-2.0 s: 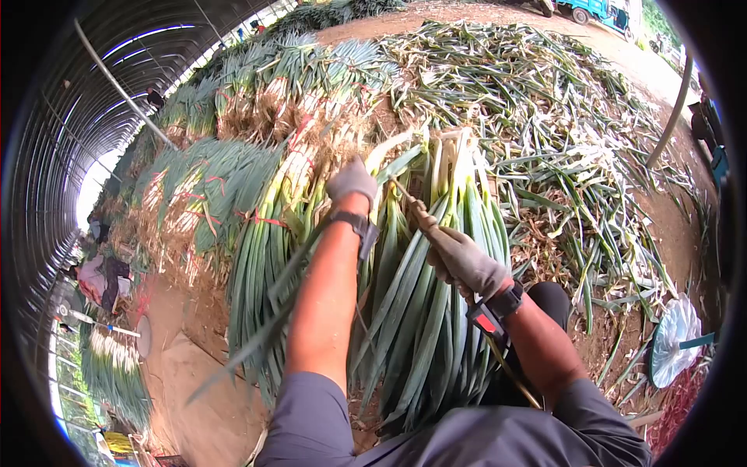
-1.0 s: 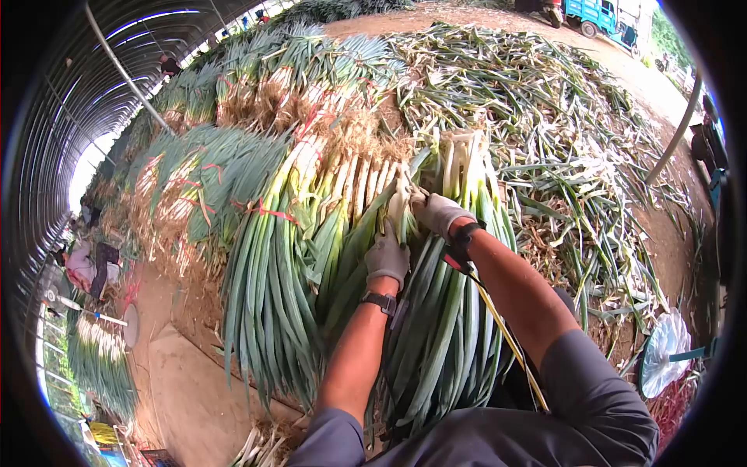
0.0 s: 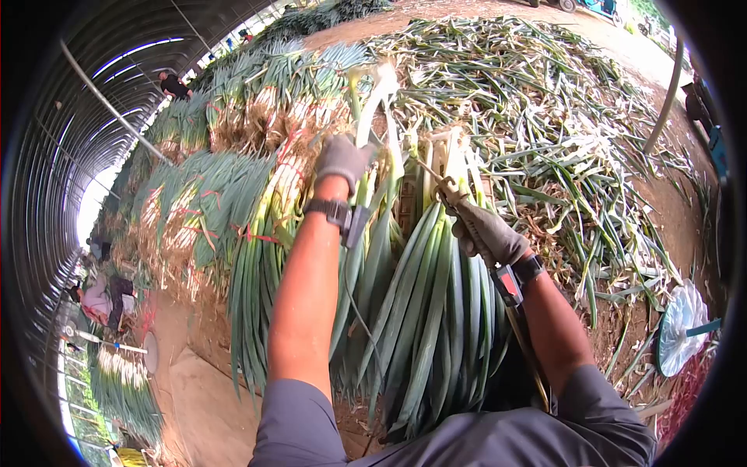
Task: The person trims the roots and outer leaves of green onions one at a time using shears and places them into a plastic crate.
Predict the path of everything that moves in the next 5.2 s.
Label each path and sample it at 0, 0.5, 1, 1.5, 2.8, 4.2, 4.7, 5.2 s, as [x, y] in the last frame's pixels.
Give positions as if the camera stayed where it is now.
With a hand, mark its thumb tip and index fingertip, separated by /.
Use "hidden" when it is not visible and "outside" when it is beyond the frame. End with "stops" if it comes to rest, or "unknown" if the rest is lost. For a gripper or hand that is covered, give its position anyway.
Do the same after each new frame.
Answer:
metal nozzle trimming tool with hose: [451, 194] [472, 182] [397, 242] [388, 248] [400, 248] [391, 235] [398, 241] [381, 218]
green onion: [355, 163] [411, 184] [445, 209] [445, 209] [445, 209] hidden hidden hidden
green onion: hidden hidden [343, 250] [343, 248] [348, 234] [344, 233] [374, 244] [369, 249]
left hand: [369, 145]/[350, 144] [421, 161]/[420, 149] [354, 252]/[343, 248] [363, 240]/[345, 238] [359, 221]/[353, 213] [355, 211]/[349, 201] [381, 227]/[372, 214] [372, 257]/[369, 241]
right hand: [460, 198]/[457, 230] [483, 185]/[469, 203] [395, 243]/[409, 265] [385, 249]/[400, 267] [404, 252]/[412, 277] [393, 237]/[400, 263] [393, 243]/[411, 256] [376, 215]/[397, 240]

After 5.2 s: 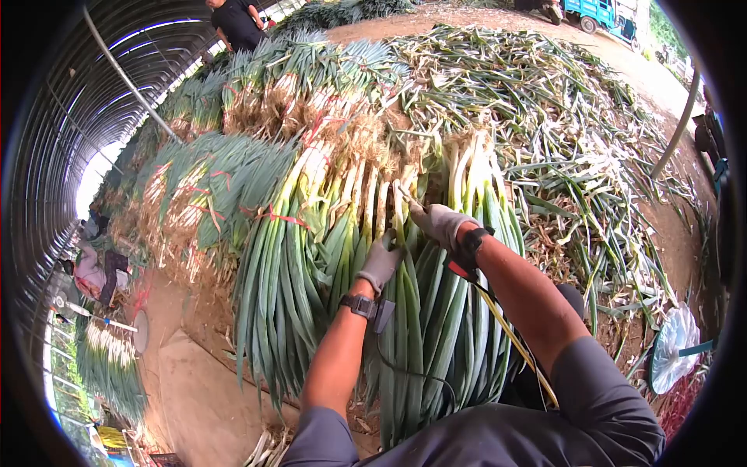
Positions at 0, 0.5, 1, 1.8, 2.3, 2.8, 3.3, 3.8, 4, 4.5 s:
metal nozzle trimming tool with hose: [417, 209] [438, 212] [531, 180] [438, 235] [456, 216] [460, 216] [446, 228] [431, 209] [430, 205] [437, 199]
green onion: [400, 239] [399, 239] [481, 175] [474, 189] stops
green onion: hidden hidden [378, 240] [380, 241] [381, 248] [404, 84] [399, 219] [407, 222] [409, 230] [402, 223]
left hand: [402, 247]/[397, 232] [404, 243]/[393, 226] [479, 166]/[462, 148] [394, 250]/[390, 236] [406, 253]/[404, 246] [410, 76]/[397, 61] [412, 208]/[398, 188] [416, 225]/[406, 206] [414, 235]/[406, 219] [413, 223]/[398, 211]
right hand: [412, 205]/[429, 233] [446, 219]/[449, 242] [538, 177]/[527, 196] [445, 238]/[451, 269] [466, 219]/[451, 231] [468, 222]/[454, 236] [452, 234]/[451, 257] [429, 209]/[439, 230] [427, 200]/[440, 223] [438, 198]/[449, 231]

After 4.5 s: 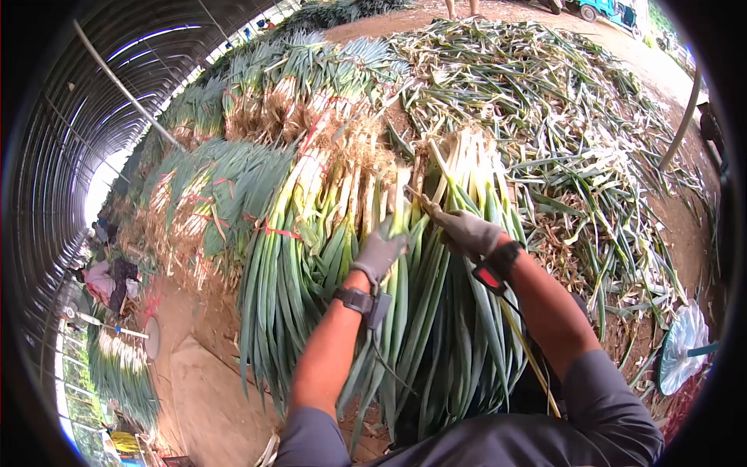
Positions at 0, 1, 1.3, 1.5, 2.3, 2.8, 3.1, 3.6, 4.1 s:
metal nozzle trimming tool with hose: [431, 209] [439, 219] [438, 228] [441, 224] [452, 229] [453, 242] [435, 235] [436, 233] [421, 218]
green onion: [397, 233] [466, 208] [466, 208] [466, 208] hidden hidden hidden hidden hidden
green onion: hidden [396, 237] [393, 240] [396, 227] [361, 122] [401, 225] [394, 236] [405, 236] [408, 246]
left hand: [407, 235]/[393, 221] [426, 244]/[422, 246] [410, 235]/[406, 232] [421, 217]/[408, 214] [369, 131]/[363, 126] [412, 216]/[406, 206] [405, 222]/[397, 218] [409, 223]/[416, 229] [410, 242]/[411, 236]
right hand: [432, 208]/[445, 242] [444, 220]/[450, 254] [440, 222]/[447, 258] [444, 222]/[446, 252] [447, 228]/[446, 255] [457, 243]/[454, 269] [437, 238]/[446, 267] [435, 240]/[446, 259] [415, 214]/[434, 236]

